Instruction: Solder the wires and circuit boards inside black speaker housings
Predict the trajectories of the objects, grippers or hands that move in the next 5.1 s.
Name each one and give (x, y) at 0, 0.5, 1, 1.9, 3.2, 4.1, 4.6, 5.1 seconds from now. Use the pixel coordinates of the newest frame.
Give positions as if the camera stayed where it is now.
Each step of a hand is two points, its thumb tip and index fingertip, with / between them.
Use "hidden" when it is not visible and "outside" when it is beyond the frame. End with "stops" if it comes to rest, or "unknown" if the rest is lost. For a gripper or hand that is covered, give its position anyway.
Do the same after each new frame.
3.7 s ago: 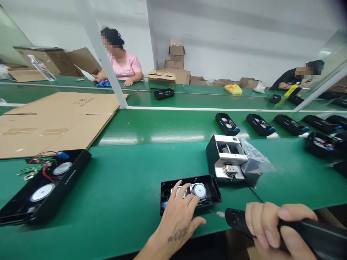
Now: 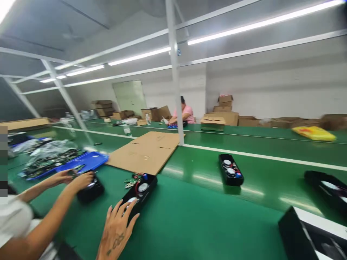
black speaker housing: (138, 195) (173, 234) outside outside outside outside outside outside
left hand: (136, 213)/(138, 201) outside/(208, 232) (194, 221)/(201, 218) outside outside outside outside outside

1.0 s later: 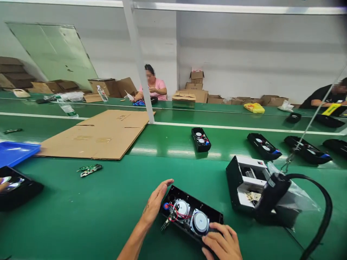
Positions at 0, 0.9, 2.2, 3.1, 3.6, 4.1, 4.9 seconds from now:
black speaker housing: (191, 217) (199, 211) (201, 216) (199, 206) (199, 205) (201, 199) (205, 213)
left hand: (166, 185)/(173, 182) (178, 226)/(182, 222) (185, 240)/(191, 235) (193, 217)/(184, 209) (193, 217)/(185, 211) (193, 217)/(185, 211) (190, 237)/(190, 232)
right hand: (208, 241)/(202, 241) (202, 219)/(198, 218) (206, 239)/(194, 241) (199, 219)/(195, 209) (195, 223)/(194, 210) (197, 218)/(195, 212) (229, 212)/(228, 201)

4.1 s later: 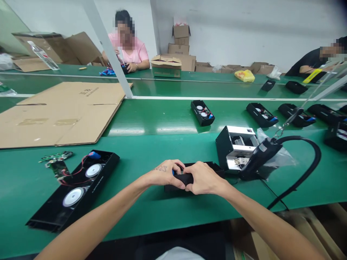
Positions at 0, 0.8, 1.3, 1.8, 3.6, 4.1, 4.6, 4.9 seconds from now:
black electric screwdriver: (261, 158) (261, 158) (266, 165) hidden (222, 195) (249, 189) (270, 184) (268, 185)
black speaker housing: (192, 178) (194, 186) (195, 188) (197, 186) (199, 185) (196, 183) (200, 176) (190, 185)
left hand: (185, 189)/(177, 184) (183, 203)/(183, 200) (183, 201)/(183, 201) (188, 201)/(188, 200) (192, 200)/(198, 195) (192, 199)/(192, 194) (191, 190)/(186, 184) (176, 199)/(177, 198)
right hand: (188, 188)/(186, 183) (221, 180)/(220, 171) (244, 161)/(251, 157) unknown

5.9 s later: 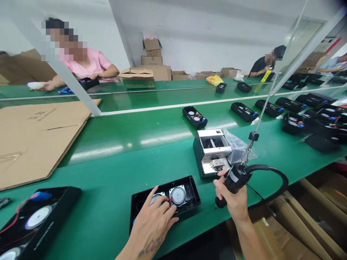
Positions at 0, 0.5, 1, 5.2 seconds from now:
black electric screwdriver: (233, 183) (254, 156) (246, 179) hidden
black speaker housing: (165, 201) (157, 209) (154, 209) (130, 130)
black speaker housing: (30, 230) (30, 230) (30, 230) (4, 255)
left hand: (178, 212)/(174, 212) (181, 212)/(173, 213) (182, 213)/(173, 214) outside
right hand: (215, 180)/(219, 176) (230, 147)/(239, 150) (223, 176)/(228, 171) unknown

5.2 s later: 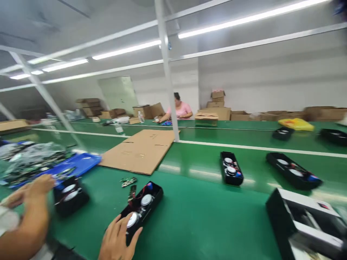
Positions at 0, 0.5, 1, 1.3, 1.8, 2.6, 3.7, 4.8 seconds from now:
black speaker housing: (138, 211) (173, 217) (189, 229) outside outside outside outside outside
left hand: (135, 227)/(134, 215) (192, 239)/(200, 216) (181, 231)/(187, 223) (198, 242)/(202, 231) outside outside/(223, 249) outside/(215, 257) outside

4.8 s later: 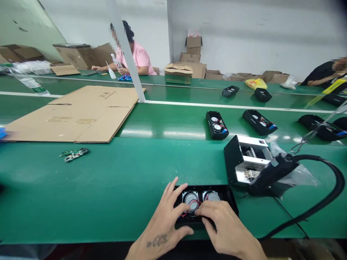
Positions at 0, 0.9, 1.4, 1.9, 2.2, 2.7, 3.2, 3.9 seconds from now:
black electric screwdriver: (272, 175) (272, 175) (272, 175) (272, 175) (272, 175) (272, 175) (273, 171) (344, 186)
black speaker housing: (205, 204) (200, 188) (201, 188) (199, 186) (200, 186) (202, 190) (203, 200) (204, 195)
left hand: (188, 225)/(189, 213) (196, 200)/(186, 190) (195, 200)/(186, 191) (195, 200)/(190, 191) (195, 200)/(190, 191) (196, 206)/(190, 199) (192, 221)/(188, 215) (197, 215)/(193, 209)
right hand: (206, 218)/(194, 218) (197, 197)/(194, 187) (196, 198)/(194, 189) (196, 199)/(195, 190) (194, 201)/(193, 189) (196, 202)/(191, 191) (270, 171)/(278, 161) (308, 170)/(317, 170)

